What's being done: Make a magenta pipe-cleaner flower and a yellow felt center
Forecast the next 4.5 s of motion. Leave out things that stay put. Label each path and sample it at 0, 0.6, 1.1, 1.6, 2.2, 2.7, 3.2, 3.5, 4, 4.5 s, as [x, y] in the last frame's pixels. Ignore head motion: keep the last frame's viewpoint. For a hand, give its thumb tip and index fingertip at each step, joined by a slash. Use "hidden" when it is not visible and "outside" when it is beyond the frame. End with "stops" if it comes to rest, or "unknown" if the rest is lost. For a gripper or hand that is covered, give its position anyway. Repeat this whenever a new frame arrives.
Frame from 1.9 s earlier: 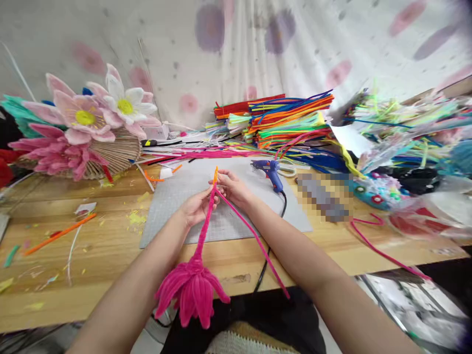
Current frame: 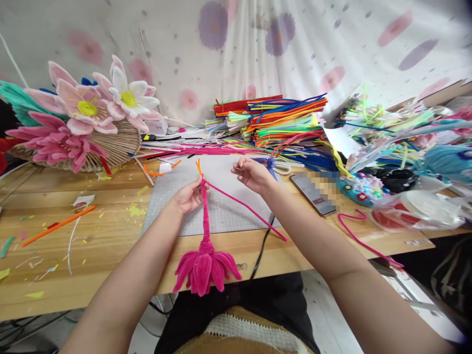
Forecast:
magenta pipe-cleaner flower: [206, 259] [191, 259] [191, 266] [194, 257] [195, 256] [195, 259] [194, 255] [195, 252] [138, 231] [105, 197]
magenta pipe cleaner: [249, 208] [236, 228] [235, 245] [258, 220] [174, 142] [172, 136] [175, 133] [170, 135] [180, 114] [177, 124]
left hand: [202, 178]/[204, 179] [201, 179]/[204, 179] [208, 181]/[211, 181] [219, 193]/[212, 179] [211, 178]/[210, 182] [216, 178]/[208, 174] [222, 170]/[220, 174] [225, 165]/[220, 168] [217, 173]/[210, 174] [207, 188]/[203, 191]
right hand: [239, 169]/[243, 165] [235, 176]/[233, 175] [206, 177]/[207, 180] [207, 177]/[214, 182] [206, 175]/[213, 182] [210, 173]/[217, 179] [217, 164]/[219, 169] [226, 146]/[199, 161] [231, 139]/[222, 141] [207, 188]/[208, 194]

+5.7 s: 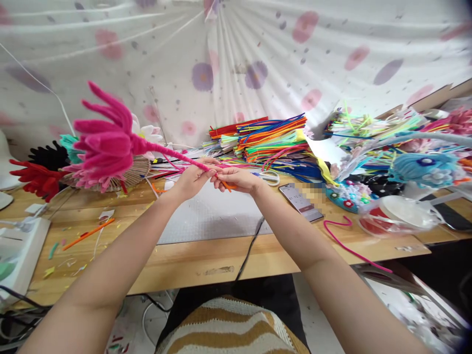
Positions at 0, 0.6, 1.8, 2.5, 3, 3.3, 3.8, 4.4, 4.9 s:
magenta pipe-cleaner flower: [122, 144] [165, 143] [189, 132] [202, 105] [211, 120] [202, 130] [194, 135] [166, 141] [196, 113]
magenta pipe cleaner: [203, 166] [159, 186] [260, 152] [240, 145] [242, 161] [242, 162] [239, 157] [222, 159] [183, 193]
woven basket of pink and white flowers: [125, 169] [125, 169] [125, 169] [125, 169] [109, 156] [112, 154] [100, 149] stops
left hand: [216, 170]/[222, 173] [208, 186]/[206, 189] [186, 186]/[191, 184] [232, 175]/[237, 170] [151, 169]/[143, 168] [148, 168]/[126, 167] [141, 165]/[106, 164] [218, 189]/[221, 173] [217, 179]/[217, 180]
right hand: [218, 177]/[214, 183] [215, 178]/[216, 181] [227, 181]/[226, 184] [227, 176]/[232, 182] [227, 179]/[227, 181] [223, 183]/[225, 186] [221, 184]/[222, 188] [220, 189]/[223, 193] [225, 176]/[224, 179]

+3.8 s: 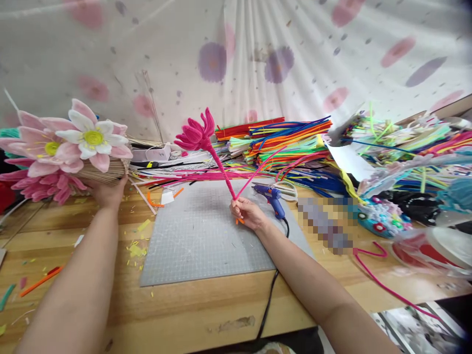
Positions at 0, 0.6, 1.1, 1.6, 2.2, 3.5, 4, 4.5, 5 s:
magenta pipe-cleaner flower: [201, 139] [167, 149] [211, 113] [166, 151] [160, 282] [138, 227] [123, 251] [143, 228] [124, 225]
magenta pipe cleaner: [258, 169] [240, 174] [189, 222] [181, 237] [230, 291] [223, 219] [213, 221] [256, 226] [218, 221]
left hand: [131, 173]/[83, 172] [237, 215]/[239, 192] [235, 202]/[233, 202] [236, 216]/[234, 220] [236, 224]/[229, 228] [215, 223]/[216, 225] [206, 215]/[206, 216] [211, 222]/[211, 224] [208, 222]/[208, 223]
right hand: [235, 204]/[235, 206] [238, 215]/[240, 218] [245, 198]/[242, 201] [234, 208]/[234, 209] [233, 229]/[237, 228] [226, 215]/[226, 219] [213, 230]/[213, 239] [220, 220]/[221, 224] [222, 216]/[225, 221]

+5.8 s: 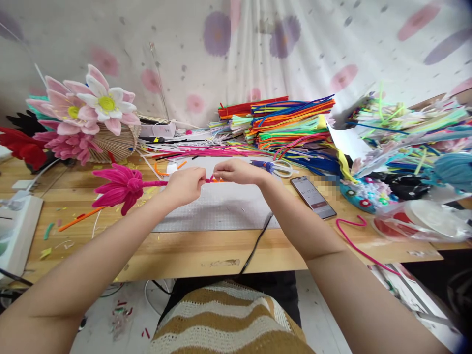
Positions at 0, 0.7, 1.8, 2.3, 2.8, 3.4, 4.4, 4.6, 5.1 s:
magenta pipe-cleaner flower: [128, 186] [124, 194] [137, 192] [134, 202] [141, 198] [134, 192] [138, 181] [144, 191] [139, 184]
left hand: [201, 181]/[203, 184] [197, 182]/[198, 184] [197, 185]/[197, 186] [213, 188]/[211, 191] [209, 189]/[208, 193] [205, 186]/[203, 190] [204, 188]/[206, 191] [204, 183]/[205, 186] [203, 187]/[204, 190]
right hand: [215, 176]/[219, 182] [211, 178]/[218, 185] [209, 180]/[212, 185] [211, 185]/[215, 191] [218, 180]/[223, 187] [218, 191]/[224, 198] [216, 171]/[222, 176] [211, 182]/[216, 189] [216, 172]/[222, 177]

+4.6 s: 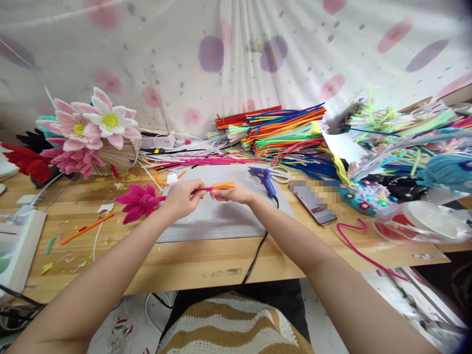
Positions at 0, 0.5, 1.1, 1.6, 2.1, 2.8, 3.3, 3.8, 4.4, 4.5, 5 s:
magenta pipe-cleaner flower: [145, 202] [140, 194] [135, 199] [127, 207] [137, 197] [134, 211] [146, 195] [130, 198] [122, 195] [127, 190] [119, 200]
magenta pipe cleaner: [212, 193] [214, 186] [212, 188] [209, 200] [213, 202] [212, 196] [215, 187] [215, 184] [213, 190] [216, 187] [211, 188]
right hand: [210, 191]/[215, 197] [215, 181]/[221, 185] [214, 184]/[220, 189] [211, 208]/[218, 216] [212, 201]/[217, 209] [212, 197]/[217, 206] [214, 184]/[218, 189] [217, 180]/[222, 185] [218, 189]/[223, 194] [218, 183]/[222, 187] [214, 195]/[218, 203]

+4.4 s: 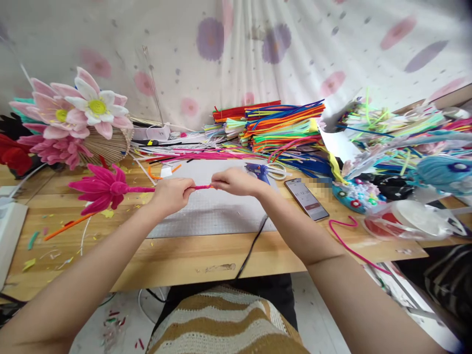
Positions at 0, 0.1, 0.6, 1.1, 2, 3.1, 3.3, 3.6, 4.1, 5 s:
magenta pipe-cleaner flower: [111, 189] [117, 184] [107, 194] [127, 190] [125, 189] [120, 230] [162, 212] [172, 210] [179, 206] [108, 238]
left hand: [193, 188]/[193, 190] [195, 189]/[195, 191] [191, 186]/[191, 188] [194, 187]/[196, 190] [191, 185]/[193, 187] [206, 184]/[210, 189] [213, 184]/[213, 187] [218, 183]/[215, 187] [217, 184]/[214, 186] [211, 185]/[211, 185]
right hand: [214, 184]/[218, 189] [213, 178]/[218, 182] [210, 191]/[213, 198] [211, 189]/[213, 194] [213, 187]/[213, 193] [211, 183]/[212, 190] [214, 184]/[214, 190] [219, 174]/[222, 179] [215, 177]/[220, 180] [212, 179]/[214, 180]

